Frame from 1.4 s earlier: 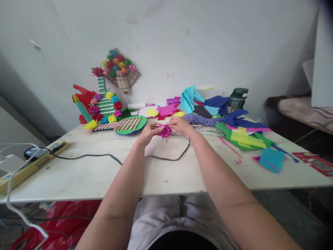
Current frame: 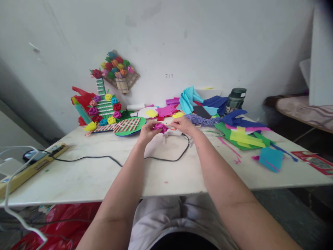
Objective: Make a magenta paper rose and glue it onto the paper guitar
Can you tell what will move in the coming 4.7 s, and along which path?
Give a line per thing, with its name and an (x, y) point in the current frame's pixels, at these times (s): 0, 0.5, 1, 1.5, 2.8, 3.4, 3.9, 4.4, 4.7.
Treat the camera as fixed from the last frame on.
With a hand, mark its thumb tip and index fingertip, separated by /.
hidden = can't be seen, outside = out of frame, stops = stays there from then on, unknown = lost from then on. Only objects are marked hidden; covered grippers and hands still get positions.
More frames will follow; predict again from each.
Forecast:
magenta paper rose: (161, 128) (160, 128) (157, 126) (157, 126) (158, 127) (159, 127) (159, 126) (156, 125) (154, 124)
white hot glue gun: (173, 133) (173, 133) (170, 130) (173, 126) (175, 119) (175, 119) (176, 119) (177, 117) (178, 115)
thin wooden skewer: (170, 125) (183, 124) (203, 141) stops
right hand: (170, 125)/(171, 128) (187, 125)/(187, 126) (173, 134)/(173, 127) (177, 129)/(178, 126) (174, 129)/(178, 130) (173, 128)/(178, 128) (172, 128)/(176, 126) (174, 126)/(179, 127) (173, 122)/(177, 122)

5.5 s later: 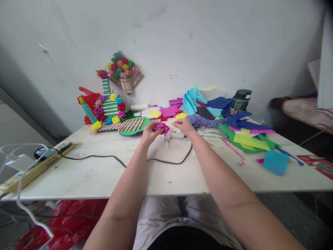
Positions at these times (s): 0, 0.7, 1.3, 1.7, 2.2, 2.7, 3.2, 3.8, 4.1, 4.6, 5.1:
right hand: (173, 124)/(172, 127) (169, 125)/(171, 128) (169, 127)/(169, 128) (170, 128)/(170, 128) (170, 128)/(170, 129) (170, 129)/(171, 130) (170, 126)/(171, 128) (172, 120)/(172, 123) (168, 124)/(168, 125) (165, 124)/(165, 125) (168, 122)/(168, 124)

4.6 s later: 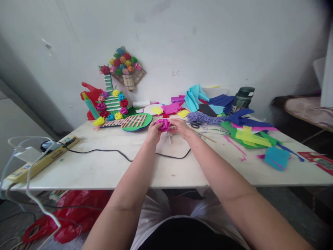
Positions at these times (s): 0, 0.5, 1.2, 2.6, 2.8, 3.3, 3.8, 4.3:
left hand: (164, 123)/(160, 121) (164, 123)/(160, 120) (162, 122)/(158, 122) (168, 126)/(164, 119) (168, 126)/(166, 120) (169, 127)/(166, 123) (170, 125)/(168, 124) (168, 126)/(168, 125)

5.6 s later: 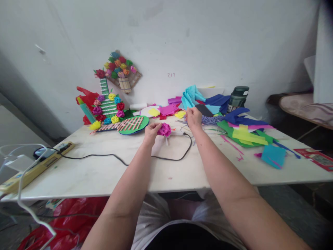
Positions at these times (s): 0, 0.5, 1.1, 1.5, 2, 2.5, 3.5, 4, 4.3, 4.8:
thin wooden skewer: (208, 140) hidden hidden hidden hidden hidden (180, 124) (177, 126) stops
left hand: (164, 124)/(163, 126) (161, 121)/(160, 125) (160, 120)/(158, 125) (158, 120)/(157, 124) (162, 120)/(162, 127) (168, 129)/(165, 126) stops
right hand: (188, 108)/(184, 112) (181, 115)/(179, 118) (176, 119)/(178, 123) (201, 110)/(197, 114) (176, 118)/(176, 122) (191, 128)/(192, 126) (179, 124)/(182, 127) stops

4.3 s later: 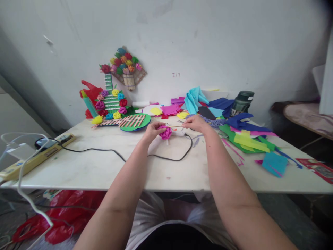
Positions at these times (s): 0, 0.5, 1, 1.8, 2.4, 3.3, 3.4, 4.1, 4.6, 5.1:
thin wooden skewer: (178, 126) (178, 126) (178, 126) (176, 126) (176, 126) (176, 127) (176, 127) (176, 126) (182, 121) (170, 118)
right hand: (182, 126)/(183, 128) (182, 126)/(183, 127) (181, 126)/(182, 126) (180, 126)/(181, 129) (179, 126)/(180, 130) (178, 127)/(180, 130) (178, 127)/(180, 131) (178, 126)/(180, 130) (180, 123)/(184, 127) (170, 128)/(169, 125)

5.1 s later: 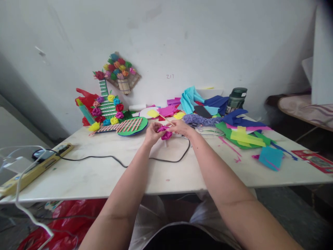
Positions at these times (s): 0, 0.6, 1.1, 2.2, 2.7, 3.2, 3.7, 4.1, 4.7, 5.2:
magenta paper rose: (165, 133) (165, 134) (166, 135) (166, 134) (166, 135) (166, 135) (162, 131) (160, 128) (164, 131) (162, 131)
left hand: (167, 132)/(160, 126) (167, 132)/(159, 128) (165, 133)/(161, 130) (167, 133)/(161, 129) (168, 134)/(162, 130) (168, 134)/(161, 128) (161, 128)/(154, 121) (159, 126)/(153, 122) (164, 132)/(162, 126) (164, 132)/(161, 126)
right hand: (167, 130)/(166, 127) (166, 128)/(166, 127) (167, 128)/(166, 128) (170, 128)/(169, 128) (170, 129)/(170, 131) (171, 127)/(171, 129) (174, 126)/(173, 128) (166, 129)/(167, 133) (170, 129)/(171, 131) (168, 126)/(168, 127)

